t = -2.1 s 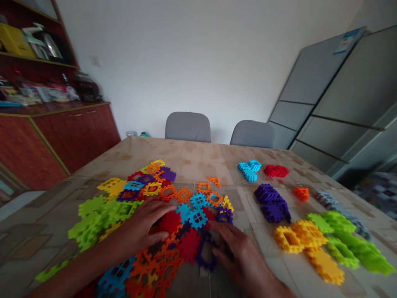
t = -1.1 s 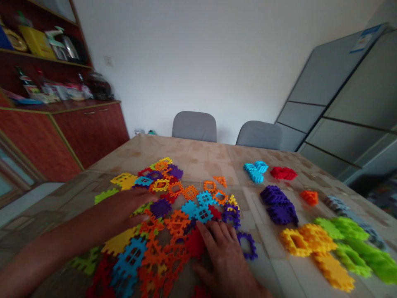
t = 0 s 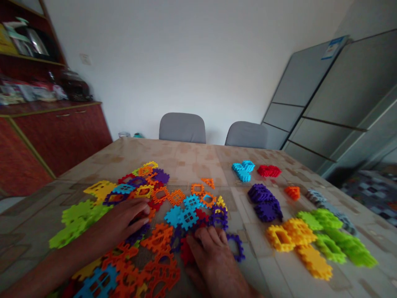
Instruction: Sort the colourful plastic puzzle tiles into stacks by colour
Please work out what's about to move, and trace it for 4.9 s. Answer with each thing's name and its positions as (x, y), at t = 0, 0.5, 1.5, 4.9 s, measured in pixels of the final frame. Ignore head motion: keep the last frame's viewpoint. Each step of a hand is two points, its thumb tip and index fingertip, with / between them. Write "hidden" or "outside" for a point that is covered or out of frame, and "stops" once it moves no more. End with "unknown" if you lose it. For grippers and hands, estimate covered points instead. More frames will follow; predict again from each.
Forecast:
solid red square tile: (187, 251) (188, 257) (196, 258) outside
left hand: (149, 219)/(145, 219) (150, 216)/(152, 209) (130, 189)/(137, 185) outside/(61, 277)
right hand: (186, 268)/(185, 244) (184, 278)/(186, 252) (197, 275)/(191, 244) outside/(189, 279)

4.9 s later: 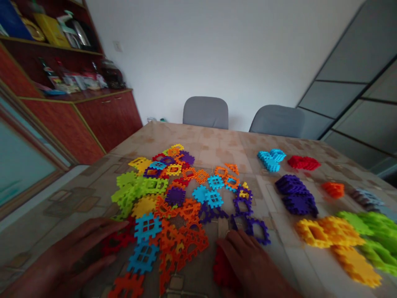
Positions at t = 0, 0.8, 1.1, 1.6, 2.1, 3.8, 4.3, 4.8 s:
solid red square tile: (223, 268) (232, 258) stops
red cut-out tile: (118, 239) (134, 232) (138, 230) (129, 237) (129, 237) (206, 281) (204, 261) (204, 261)
left hand: (110, 247)/(123, 222) (131, 242)/(139, 219) (131, 234)/(144, 216) (116, 222)/(129, 212) outside outside/(225, 248) (189, 207)/(192, 187) (155, 206)/(163, 202)
right hand: (222, 287)/(214, 247) (230, 267)/(220, 242) (228, 264)/(221, 240) (230, 262)/(223, 238) (234, 274)/(223, 237) (240, 258)/(228, 238) (231, 263)/(224, 240) (239, 244)/(223, 232)

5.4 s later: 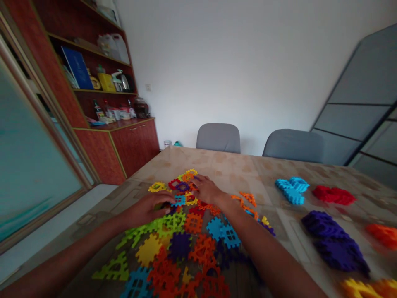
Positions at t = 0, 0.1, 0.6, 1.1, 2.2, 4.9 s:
solid purple tile: (200, 185) (200, 185) (217, 201) hidden (230, 204) (230, 204)
light blue window tile: (179, 200) (174, 207) (161, 214) stops
left hand: (172, 210)/(176, 206) (167, 214)/(169, 214) (168, 193)/(170, 190) (176, 190)/(174, 189) (180, 210)/(182, 203) (175, 206)/(179, 202)
right hand: (190, 194)/(188, 184) (193, 195)/(192, 188) (208, 200)/(208, 200) (207, 200)/(208, 199) (205, 222)/(201, 214) unknown

